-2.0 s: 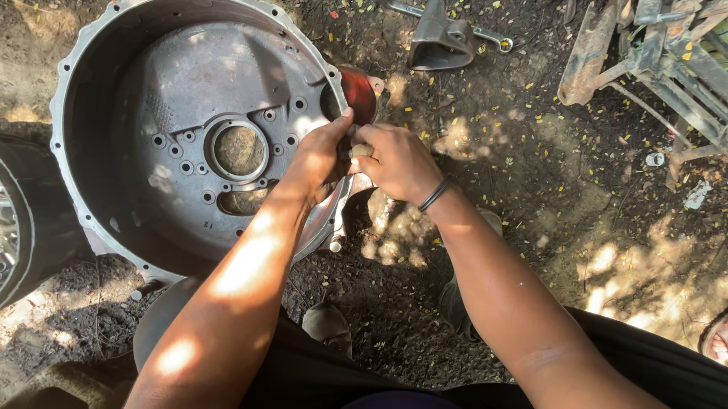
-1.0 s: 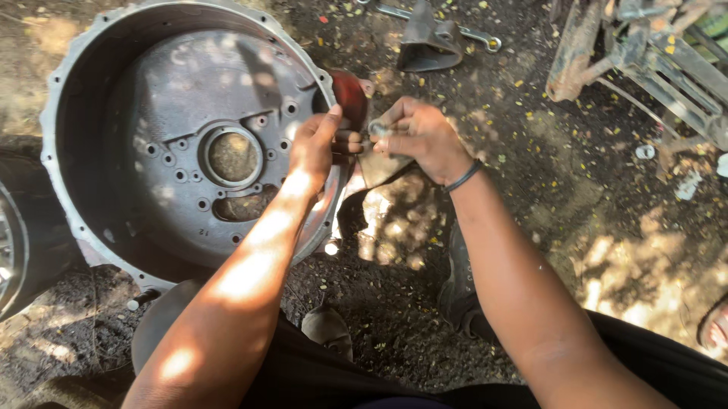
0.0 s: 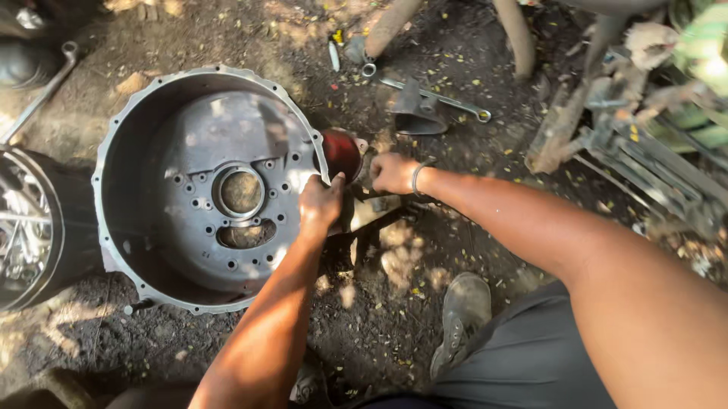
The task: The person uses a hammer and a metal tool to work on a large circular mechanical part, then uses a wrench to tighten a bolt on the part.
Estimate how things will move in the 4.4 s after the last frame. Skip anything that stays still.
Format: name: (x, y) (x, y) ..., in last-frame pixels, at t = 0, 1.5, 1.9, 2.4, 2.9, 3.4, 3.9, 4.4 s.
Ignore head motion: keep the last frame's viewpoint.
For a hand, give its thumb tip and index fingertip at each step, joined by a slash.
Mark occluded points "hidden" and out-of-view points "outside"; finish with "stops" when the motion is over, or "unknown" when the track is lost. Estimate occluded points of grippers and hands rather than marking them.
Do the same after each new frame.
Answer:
right hand: (375, 185)/(375, 174) (354, 191)/(355, 190) (356, 191)/(353, 186) (356, 193)/(359, 189) (356, 193)/(356, 186) (353, 188)/(355, 188) (353, 191)/(354, 185) (355, 185)/(355, 180)

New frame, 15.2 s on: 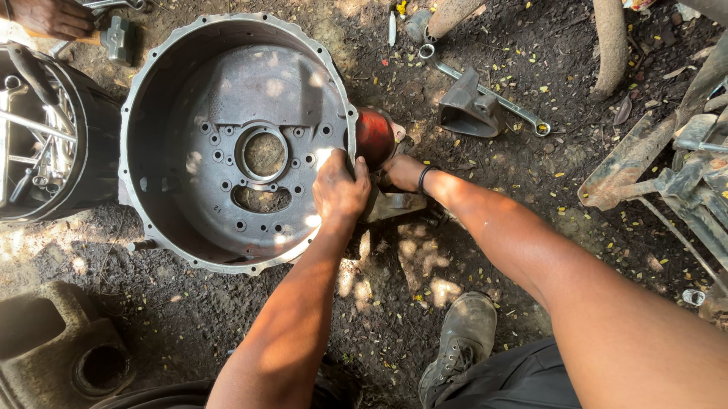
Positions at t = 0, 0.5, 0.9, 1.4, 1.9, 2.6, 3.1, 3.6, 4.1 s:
grey metal mounting block: (468, 108) (468, 108) (468, 108) (468, 108) (467, 116) (553, 229) stops
right hand: (385, 180)/(384, 181) (383, 180)/(384, 179) (380, 180)/(384, 181) (434, 112)/(435, 86) (483, 112)/(476, 73) (531, 176)/(548, 166) (534, 63)/(565, 93) (512, 90)/(534, 110) (519, 115)/(521, 109)

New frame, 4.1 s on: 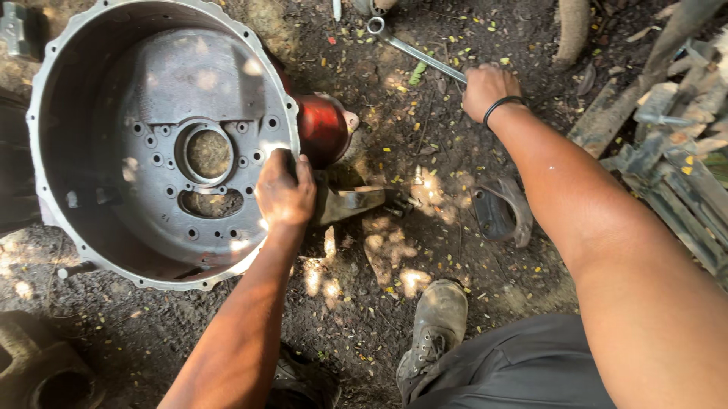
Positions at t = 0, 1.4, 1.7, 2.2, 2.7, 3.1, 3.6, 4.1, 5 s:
long double-ended ring wrench: (435, 64) (339, 151) (322, 169) (343, 92) (341, 83) (352, 181) (319, 216) (340, 92) (360, 201)
right hand: (472, 89)/(474, 81) (326, 191)/(335, 184) (316, 193)/(313, 176) (327, 110)/(335, 116) (330, 132)/(334, 134) (330, 198)/(333, 193) (319, 205)/(310, 193) (326, 111)/(333, 117) (334, 207)/(337, 200)

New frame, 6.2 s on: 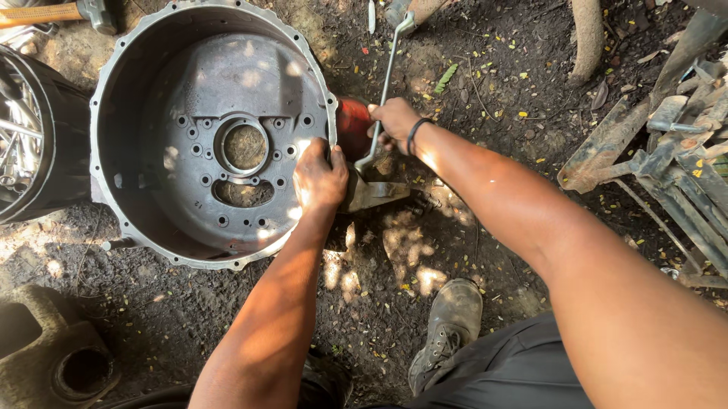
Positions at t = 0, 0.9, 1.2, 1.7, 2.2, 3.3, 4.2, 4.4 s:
long double-ended ring wrench: (384, 93) (370, 143) (366, 129) (347, 117) (384, 81) (371, 127) (396, 72) (394, 87)
right hand: (372, 108)/(375, 117) (360, 169)/(364, 168) (356, 162)/(360, 162) (344, 154)/(352, 150) (375, 62)/(374, 80) (355, 148)/(359, 148) (386, 74)/(388, 83) (374, 108)/(379, 114)

